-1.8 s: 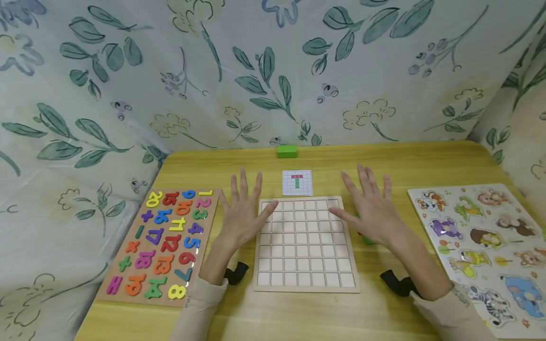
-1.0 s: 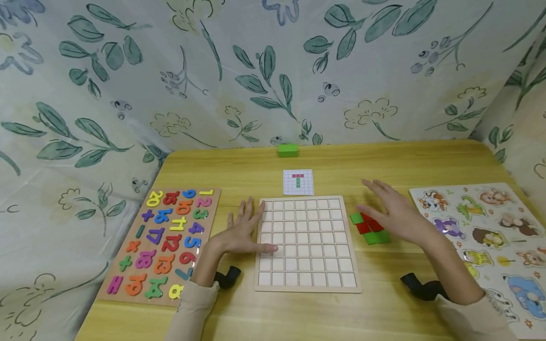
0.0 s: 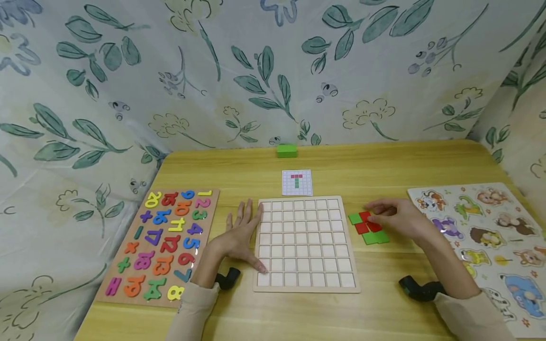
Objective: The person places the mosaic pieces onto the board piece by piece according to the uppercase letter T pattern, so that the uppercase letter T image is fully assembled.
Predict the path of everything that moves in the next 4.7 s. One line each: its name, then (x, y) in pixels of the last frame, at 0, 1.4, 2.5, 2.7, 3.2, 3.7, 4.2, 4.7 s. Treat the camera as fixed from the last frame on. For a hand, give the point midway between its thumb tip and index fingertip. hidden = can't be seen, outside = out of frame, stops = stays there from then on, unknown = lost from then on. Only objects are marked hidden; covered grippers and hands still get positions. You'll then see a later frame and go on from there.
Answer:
red square mosaic tile: (365, 216) (366, 210) (315, 214) (312, 215) stops
right hand: (371, 213) (373, 212) (321, 215) (318, 215) (317, 216) (316, 217) (356, 212) (376, 222)

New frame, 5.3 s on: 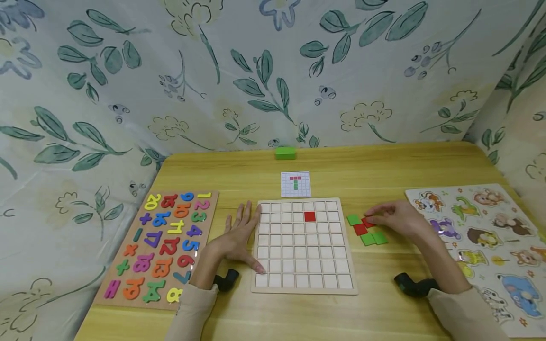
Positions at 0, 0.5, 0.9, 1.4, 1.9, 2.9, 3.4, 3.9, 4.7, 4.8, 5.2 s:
red square mosaic tile: (368, 223) (368, 221) (367, 221) (365, 211) (338, 210) (299, 216) stops
right hand: (370, 218) (374, 221) (374, 222) (372, 214) (346, 213) (305, 217) (305, 218) (305, 219) (362, 222) (365, 224) (366, 230)

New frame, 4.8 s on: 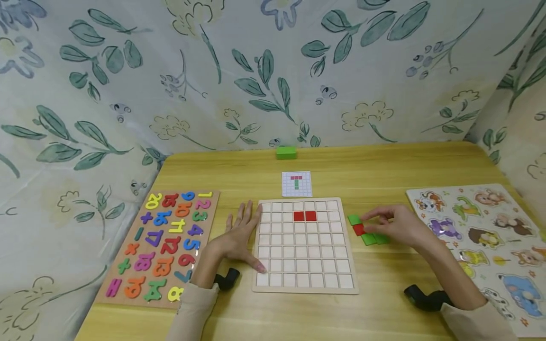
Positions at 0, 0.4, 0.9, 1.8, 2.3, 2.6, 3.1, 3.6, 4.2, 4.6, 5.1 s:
red square mosaic tile: (359, 229) (359, 230) (359, 231) (355, 229) (356, 227) (353, 221) (309, 215) (289, 216) stops
right hand: (366, 224) (366, 230) (362, 234) (365, 233) (364, 231) (360, 225) (317, 218) (296, 219) stops

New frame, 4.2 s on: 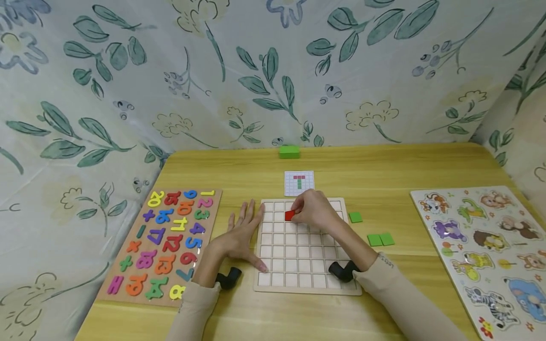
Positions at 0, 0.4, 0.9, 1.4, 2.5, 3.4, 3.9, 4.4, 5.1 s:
green square mosaic tile: (356, 217) (356, 217) (356, 217) hidden (355, 218) (325, 219) (306, 226) stops
right hand: (296, 218) (297, 219) (295, 218) (332, 208) (364, 220) (335, 221) (314, 229) (310, 230) (310, 230)

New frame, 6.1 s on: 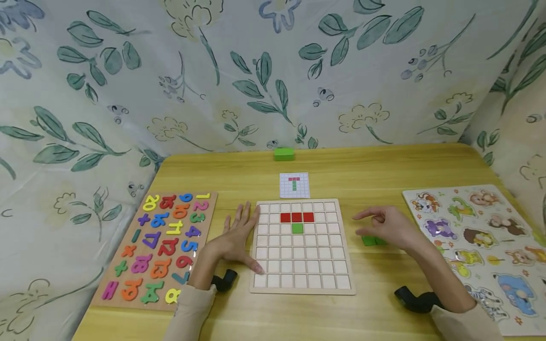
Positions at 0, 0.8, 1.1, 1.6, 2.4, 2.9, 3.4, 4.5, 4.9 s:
green square mosaic tile: (369, 241) (364, 233) (362, 233) (331, 229) (299, 240) stops
right hand: (358, 226) (366, 236) (369, 236) (338, 231) (306, 243) (305, 244) (303, 244) (349, 227) (379, 236)

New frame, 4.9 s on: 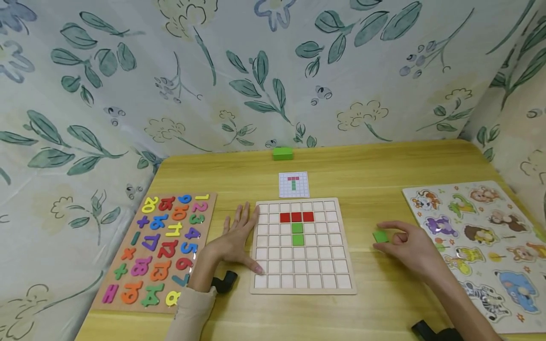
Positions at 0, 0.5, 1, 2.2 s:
green square mosaic tile: (381, 237) (374, 238) (368, 236) hidden

